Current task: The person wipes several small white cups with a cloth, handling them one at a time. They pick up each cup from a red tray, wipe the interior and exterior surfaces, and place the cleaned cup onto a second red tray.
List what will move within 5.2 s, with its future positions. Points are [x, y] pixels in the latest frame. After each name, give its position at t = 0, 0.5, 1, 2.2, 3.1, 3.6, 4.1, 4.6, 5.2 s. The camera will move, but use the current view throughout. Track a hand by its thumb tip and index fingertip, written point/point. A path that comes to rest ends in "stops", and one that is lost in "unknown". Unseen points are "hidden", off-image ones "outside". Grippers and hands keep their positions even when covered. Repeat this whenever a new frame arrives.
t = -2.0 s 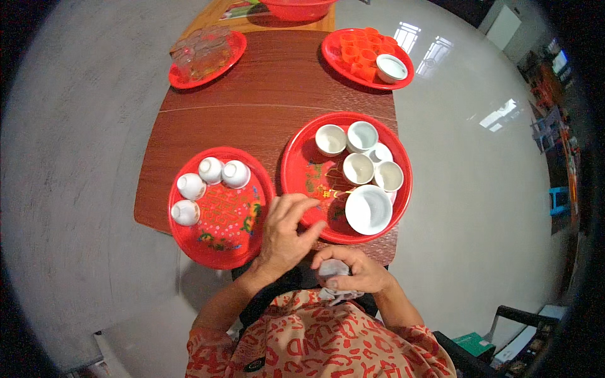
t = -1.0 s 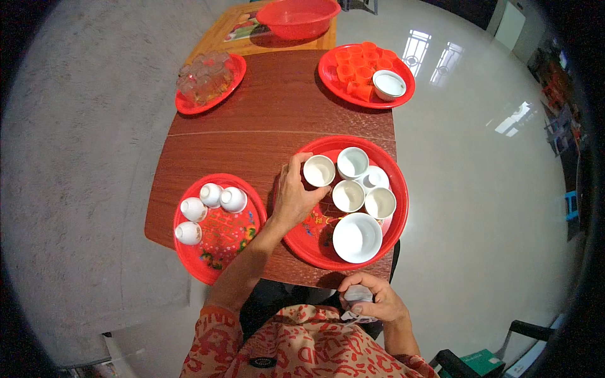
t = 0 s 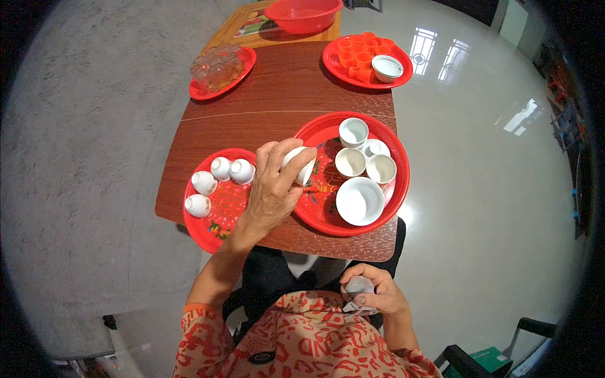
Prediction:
small white floral cup: [300, 165] [309, 169] [319, 209] [319, 233] [320, 242] [318, 238] [315, 241] [312, 236] [315, 246]
gray cloth: [359, 292] [359, 280] [361, 235] [346, 239] [342, 248] [332, 237] [360, 235] [352, 243] [332, 259]
left hand: [295, 182]/[314, 153] [313, 183]/[318, 152] [332, 232]/[315, 186] [332, 260]/[329, 208] [329, 269]/[334, 218] [323, 264]/[327, 212] [320, 268]/[321, 214] [316, 259]/[318, 210] [321, 270]/[329, 223]
right hand: [355, 301]/[345, 281] [362, 285]/[348, 261] [346, 244]/[368, 213] [348, 262]/[333, 239] [344, 262]/[340, 230] [340, 247]/[337, 230] [365, 240]/[381, 213] [348, 259]/[352, 235] [341, 268]/[323, 251]

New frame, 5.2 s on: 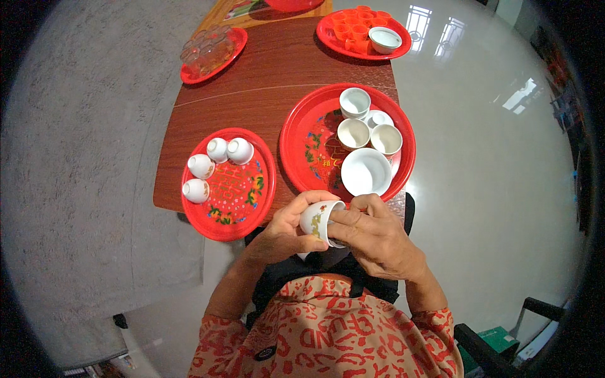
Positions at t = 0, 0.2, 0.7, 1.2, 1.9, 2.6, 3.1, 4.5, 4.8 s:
small white floral cup: [321, 222] [324, 224] [314, 211] [317, 220] [322, 230] [315, 218] [318, 224] [316, 212] [315, 217]
gray cloth: [340, 236] [350, 238] [338, 221] [344, 214] [344, 240] [334, 228] [335, 228] [319, 230] [324, 222]
left hand: [329, 248]/[334, 198] [329, 250]/[335, 200] [327, 242]/[319, 185] [324, 244]/[329, 194] [326, 260]/[335, 207] [321, 242]/[328, 194] [325, 249]/[326, 196] [330, 245]/[324, 194] [335, 251]/[328, 197]
right hand: [350, 245]/[330, 228] [356, 244]/[338, 226] [341, 234]/[327, 208] [337, 233]/[326, 221] [347, 255]/[335, 242] [347, 246]/[340, 232] [346, 252]/[332, 236] [335, 243]/[328, 229] [341, 238]/[335, 217]

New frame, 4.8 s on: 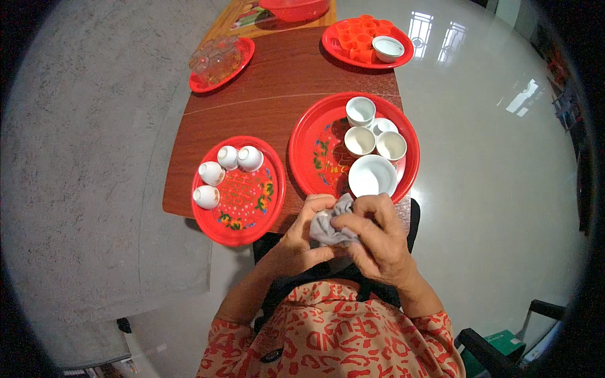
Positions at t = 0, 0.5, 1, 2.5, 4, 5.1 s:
small white floral cup: [323, 221] [324, 195] [326, 195] [331, 206] [334, 202] [326, 206]
gray cloth: [332, 225] [356, 210] [348, 198] [347, 187] [336, 214] [341, 223]
left hand: [342, 254]/[335, 202] [327, 219]/[305, 166] [335, 219]/[341, 206] [329, 216]/[333, 198] [327, 226]/[332, 216] [317, 229]/[326, 213]
right hand: [348, 240]/[342, 219] [352, 224]/[349, 207] [346, 221]/[349, 198] [349, 208]/[347, 190] [342, 232]/[338, 209] [347, 239]/[343, 221]

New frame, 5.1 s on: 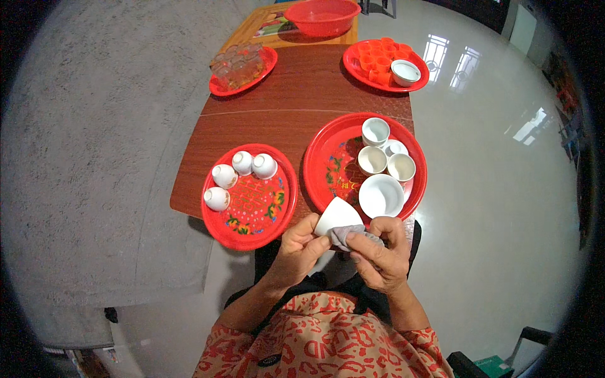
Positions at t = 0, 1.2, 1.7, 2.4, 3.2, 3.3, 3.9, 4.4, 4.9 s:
small white floral cup: [337, 218] [340, 241] [341, 226] [338, 225] [336, 235] [335, 237] [332, 236] [321, 239] [315, 220]
gray cloth: [351, 236] [351, 223] [341, 246] [344, 233] [348, 217] [343, 224] [344, 221] [326, 239] [314, 235]
left hand: [327, 239]/[337, 226] [343, 262]/[345, 240] [341, 259]/[338, 212] [339, 251]/[343, 229] [339, 255]/[343, 238] [337, 256]/[343, 236] [334, 259]/[338, 235] [327, 263]/[329, 241] [318, 252]/[320, 226]
right hand: [354, 252]/[353, 234] [351, 237]/[350, 215] [343, 260]/[342, 242] [344, 247]/[349, 226] [349, 227]/[347, 212] [346, 238]/[347, 219] [344, 229]/[339, 212] [328, 248]/[323, 229] [320, 246]/[317, 226]

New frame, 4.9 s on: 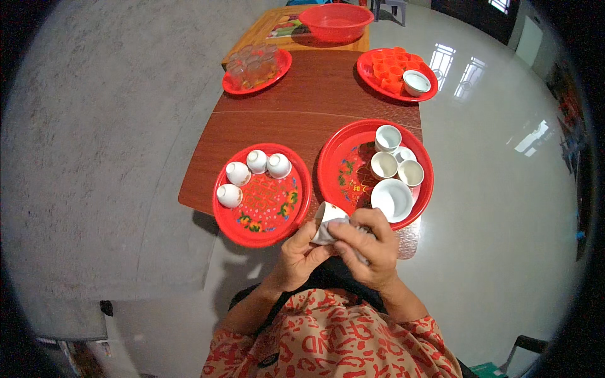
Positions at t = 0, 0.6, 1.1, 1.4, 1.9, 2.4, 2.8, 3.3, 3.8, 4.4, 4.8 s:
small white floral cup: [331, 219] [329, 239] [334, 230] [341, 249] [335, 238] [339, 250] [333, 234] [335, 224] [338, 237] [326, 213] [324, 209]
gray cloth: [333, 232] [341, 220] [344, 246] [346, 227] [347, 256] [365, 235] [369, 237] [355, 242] [349, 216] [349, 236] [357, 224]
left hand: [333, 250]/[335, 224] [334, 255]/[333, 227] [335, 258]/[336, 235] [337, 270]/[341, 250] [334, 264]/[338, 242] [329, 274]/[335, 250] [318, 256]/[336, 218] [328, 246]/[333, 229] [335, 251]/[340, 235] [309, 215]/[325, 199] [309, 213]/[322, 198]
right hand: [337, 243]/[337, 224] [340, 224]/[331, 211] [342, 255]/[341, 239] [353, 231]/[343, 217] [344, 263]/[345, 250] [361, 228]/[341, 215] [370, 247]/[361, 227] [343, 254]/[345, 243] [352, 226]/[347, 211] [348, 242]/[351, 232] [348, 231]/[352, 213]

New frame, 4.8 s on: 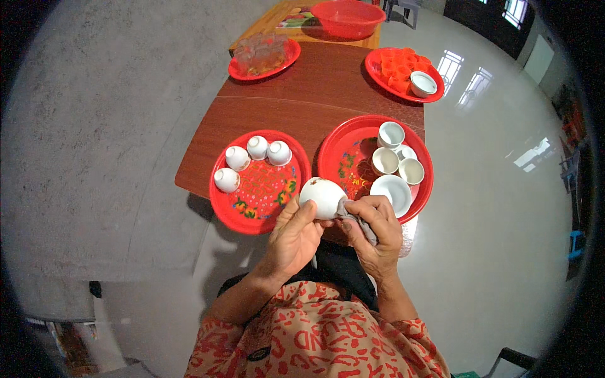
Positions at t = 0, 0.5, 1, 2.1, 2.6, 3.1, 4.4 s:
small white floral cup: [322, 198] [326, 197] [335, 207] [323, 191] [328, 198] [330, 191] [337, 196]
gray cloth: [354, 216] [349, 225] [347, 219] [338, 223] [349, 190] [336, 216] [370, 222]
left hand: [307, 201]/[321, 187] [317, 202]/[330, 187] [334, 229]/[341, 215] [304, 197]/[322, 182] [317, 193]/[337, 182] [308, 195]/[334, 188] [328, 210]/[340, 195]
right hand: [345, 223]/[350, 205] [336, 227]/[339, 215] [339, 230]/[341, 215] [351, 203]/[340, 184] [343, 208]/[353, 184] [328, 226]/[333, 212] [361, 228]/[364, 212]

